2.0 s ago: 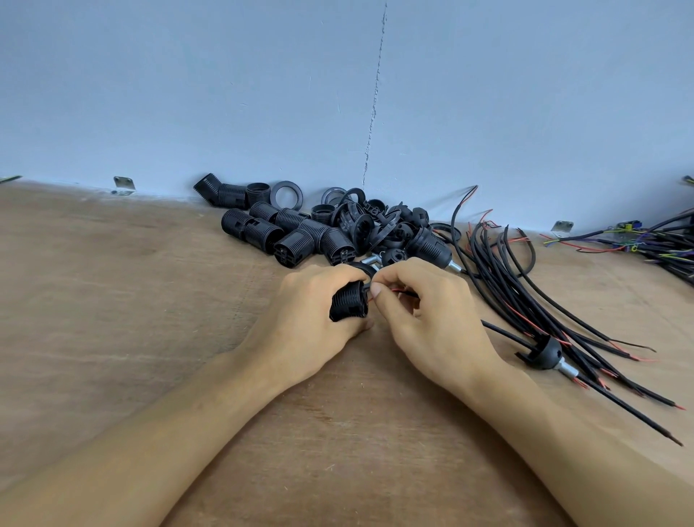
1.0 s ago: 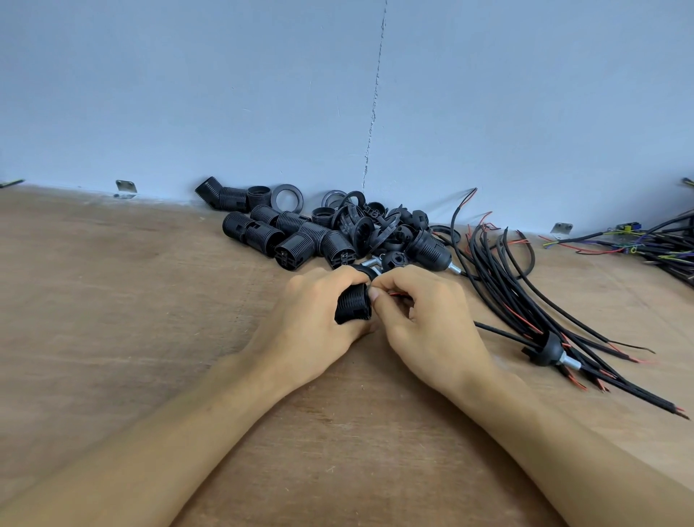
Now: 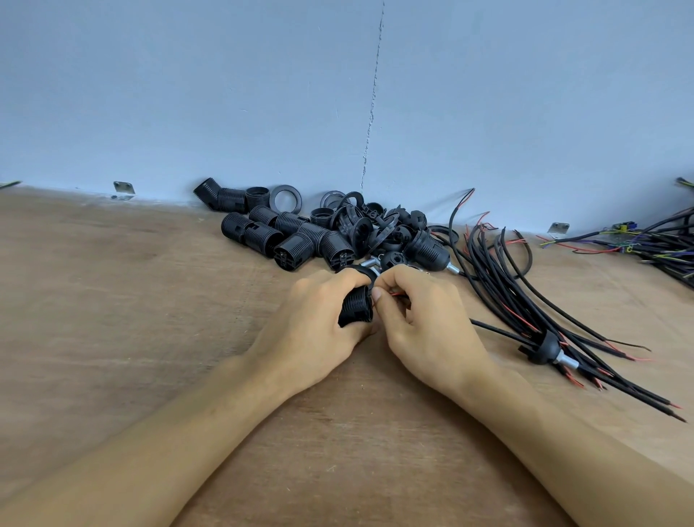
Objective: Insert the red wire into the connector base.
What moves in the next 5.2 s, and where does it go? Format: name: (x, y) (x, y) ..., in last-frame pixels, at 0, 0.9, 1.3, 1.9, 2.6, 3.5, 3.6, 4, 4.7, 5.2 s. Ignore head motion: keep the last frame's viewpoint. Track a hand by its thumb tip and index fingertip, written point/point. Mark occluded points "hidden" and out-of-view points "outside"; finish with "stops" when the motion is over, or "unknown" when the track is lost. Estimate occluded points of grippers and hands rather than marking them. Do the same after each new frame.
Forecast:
black threaded socket housing: (356, 306) (355, 305) (358, 307) (359, 302) (356, 309) (349, 301) (349, 301) (335, 290) (311, 264) (294, 256)
black cable with red wire: (499, 330) (502, 334) (501, 336) (509, 339) (501, 330) (505, 331) (505, 331) (509, 345) (502, 350) (450, 326)
black cap with metal stem: (545, 348) (547, 350) (546, 349) (545, 345) (549, 352) (551, 354) (552, 354) (543, 364) (523, 355) (511, 342)
left hand: (373, 317)/(373, 276) (372, 315)/(369, 276) (375, 316)/(371, 275) (352, 323)/(366, 286) (378, 323)/(372, 283) (366, 314)/(368, 274) (368, 314)/(369, 275) (358, 305)/(347, 266) (343, 260)/(321, 250) (317, 240)/(301, 244)
right hand: (377, 291)/(376, 299) (377, 293)/(370, 294) (378, 293)/(373, 302) (378, 291)/(377, 306) (377, 294)/(373, 298) (380, 291)/(372, 292) (382, 290)/(374, 292) (394, 275)/(385, 266) (377, 295)/(382, 259) (413, 272)/(439, 278)

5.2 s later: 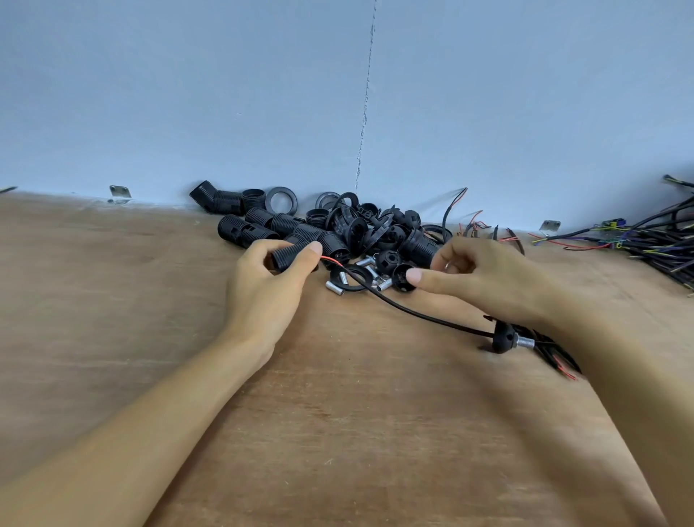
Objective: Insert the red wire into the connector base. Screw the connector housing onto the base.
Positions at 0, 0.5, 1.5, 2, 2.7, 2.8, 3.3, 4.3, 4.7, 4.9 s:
black threaded socket housing: (291, 256) (286, 257) (304, 260) (287, 249) (275, 253) (278, 254) (292, 259) (331, 278) (346, 299) (342, 291)
black cable with red wire: (445, 323) (440, 319) (400, 275) (379, 254) (365, 273) (375, 275) (385, 241) (436, 244) (424, 256) (484, 254)
black cap with metal stem: (504, 337) (519, 340) (439, 282) (426, 275) (421, 293) (420, 296) (424, 259) (475, 244) (458, 247) (428, 253)
left hand: (314, 240)/(298, 244) (312, 241)/(294, 245) (331, 250)/(309, 240) (311, 239)/(300, 234) (295, 237)/(282, 241) (297, 238)/(282, 241) (315, 246)/(306, 247) (344, 253)/(350, 252) (351, 269)/(382, 270) (353, 269)/(370, 260)
right hand: (408, 270)/(433, 275) (475, 358)/(455, 311) (408, 296)/(416, 242) (403, 272)/(403, 238) (387, 297)/(424, 296) (387, 303)/(427, 309) (398, 260)/(419, 238) (455, 223)/(449, 221) (439, 242)/(437, 227) (412, 240)/(403, 229)

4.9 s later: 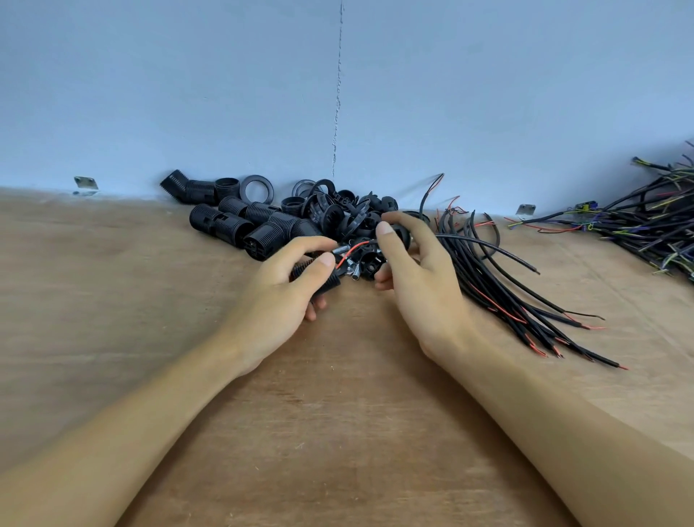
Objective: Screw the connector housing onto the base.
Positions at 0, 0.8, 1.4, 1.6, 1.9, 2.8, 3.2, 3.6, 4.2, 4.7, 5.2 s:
black threaded socket housing: (314, 278) (311, 260) (321, 257) stops
black cable with red wire: (453, 237) (474, 262) (482, 262) (484, 264) (487, 266) (500, 279) (497, 279) (494, 279) (502, 288) (500, 288) (493, 281)
black cap with metal stem: (399, 237) (344, 249) (351, 247) (352, 249) (354, 247) (362, 257) (359, 248) stops
left hand: (325, 255)/(341, 246) (324, 252)/(328, 238) (336, 273)/(324, 236) (337, 275)/(326, 235) (338, 273)/(325, 236) (320, 242)/(330, 259) (318, 243)/(326, 253) (316, 240)/(328, 254) (316, 241)/(326, 255) (319, 259)/(322, 248) (328, 270)/(320, 240)
right hand: (382, 225)/(375, 214) (346, 254)/(339, 227) (354, 249)/(346, 226) (356, 244)/(349, 227) (360, 240)/(353, 225) (366, 229)/(359, 257) (356, 247)/(347, 230) (350, 256)/(345, 237) (353, 260)/(345, 250) (354, 268)/(347, 238) (361, 255)/(350, 231)

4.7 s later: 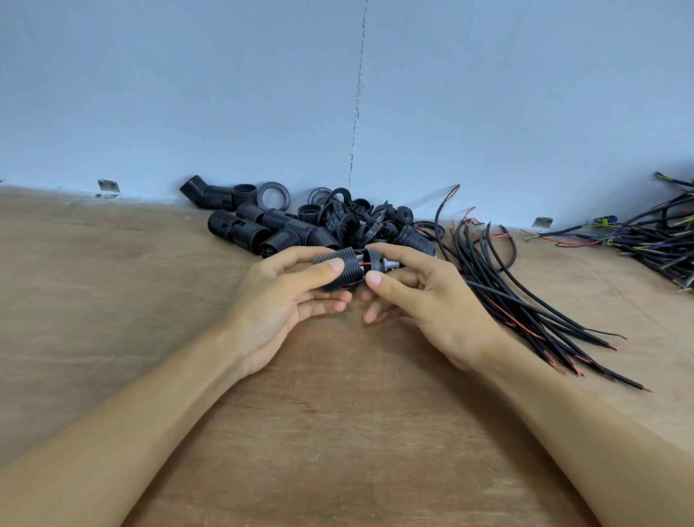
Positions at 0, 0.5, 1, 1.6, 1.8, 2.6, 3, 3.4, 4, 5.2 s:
black threaded socket housing: (338, 268) (341, 267) (341, 268) (348, 280) (349, 275) (345, 274) (346, 274) (352, 272) (367, 285) (383, 276)
black cable with red wire: (520, 303) (514, 296) (507, 291) (501, 277) (499, 274) (494, 272) (495, 280) (492, 281) (490, 278) (488, 155)
left hand: (337, 268)/(340, 257) (346, 280)/(338, 249) (350, 281)/(338, 252) (361, 287)/(352, 263) (361, 280)/(353, 250) (360, 283)/(362, 252) (365, 279)/(369, 256) (362, 272)/(359, 256) (373, 274)/(370, 272) (360, 275)/(370, 270)
right hand: (371, 278)/(364, 248) (379, 265)/(368, 241) (378, 263)/(367, 242) (375, 265)/(365, 248) (377, 260)/(367, 243) (368, 266)/(358, 242) (371, 261)/(357, 241) (332, 316)/(358, 247) (344, 297)/(358, 265) (367, 293)/(367, 237)

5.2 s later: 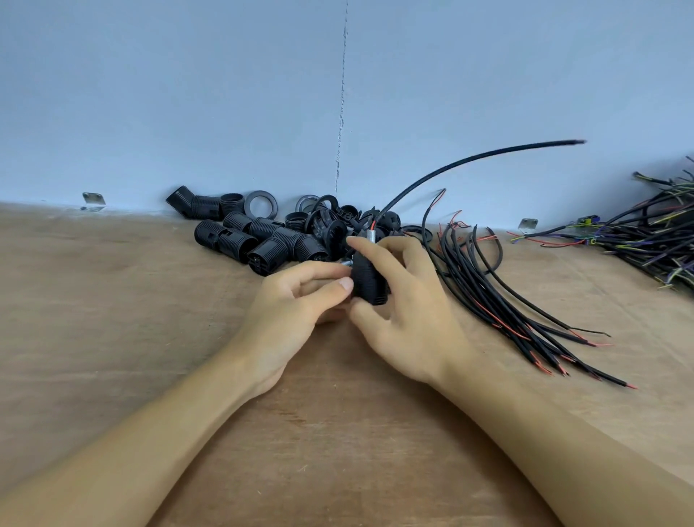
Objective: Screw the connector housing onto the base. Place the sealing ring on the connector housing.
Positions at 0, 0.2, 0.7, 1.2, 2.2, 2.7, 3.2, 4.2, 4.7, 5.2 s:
black threaded socket housing: (369, 283) (391, 278) hidden hidden hidden hidden (583, 288) stops
black cable with red wire: (466, 161) (455, 218) (461, 224) (471, 212) (504, 211) (522, 185) (514, 215) (536, 223) stops
black cap with metal stem: (364, 260) (389, 259) hidden hidden hidden hidden hidden (583, 279) stops
assembled black socket with ring and cable: (402, 249) (402, 249) (402, 249) (402, 249) (402, 249) (402, 249) (402, 249) (402, 252) (414, 238) (476, 198)
small black hollow cap: hidden hidden (390, 280) (390, 280) (390, 280) (390, 280) (390, 280) (372, 290) stops
left hand: (346, 282)/(356, 276) (348, 274)/(371, 284) (355, 294)/(372, 298) (360, 301)/(374, 302) (363, 307)/(377, 307) (363, 308)/(378, 308) (360, 305)/(373, 303) (363, 310)/(363, 264) stops
right hand: (353, 300)/(352, 244) (376, 278)/(372, 242) (495, 275)/(481, 252) (454, 261)/(464, 265) (501, 263)/(493, 246) (522, 253)/(515, 229) (495, 248)/(500, 247) (405, 269)/(414, 243) (416, 261)/(424, 230) (445, 220)/(470, 198)

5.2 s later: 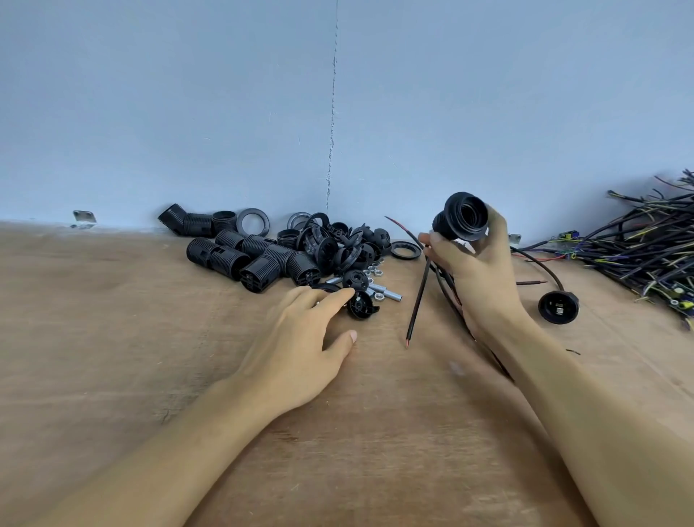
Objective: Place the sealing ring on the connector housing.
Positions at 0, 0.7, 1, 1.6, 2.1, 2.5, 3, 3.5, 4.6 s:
black threaded socket housing: (558, 308) (558, 308) (558, 308) (558, 308) (558, 308) (558, 308) (558, 308) hidden (322, 274)
black cable with red wire: (523, 252) (523, 252) (523, 252) (523, 252) (523, 252) (523, 252) (523, 252) hidden (253, 194)
black cap with metal stem: (564, 294) (564, 294) (564, 294) hidden hidden hidden hidden hidden (294, 263)
assembled black socket with ring and cable: (461, 217) (526, 182) (470, 218) (606, 142) (540, 211) (538, 257) (516, 253) (497, 249) (497, 249)
small black hollow cap: (361, 305) hidden hidden hidden hidden hidden (352, 312) (337, 313) hidden
left hand: (353, 327)/(350, 280) (367, 333)/(378, 287) (365, 333)/(377, 287) (366, 333)/(375, 287) (364, 334)/(373, 287) (362, 335)/(372, 289) (342, 328)/(366, 295) (342, 328)/(352, 294) (302, 267)/(294, 260)
right hand: (432, 238)/(456, 217) (507, 183)/(487, 176) (460, 216)/(445, 225) (579, 139)/(560, 130) (532, 186)/(524, 186) (543, 230)/(503, 230) (497, 238)/(498, 224) (543, 288)/(536, 267) (314, 274)/(301, 237)

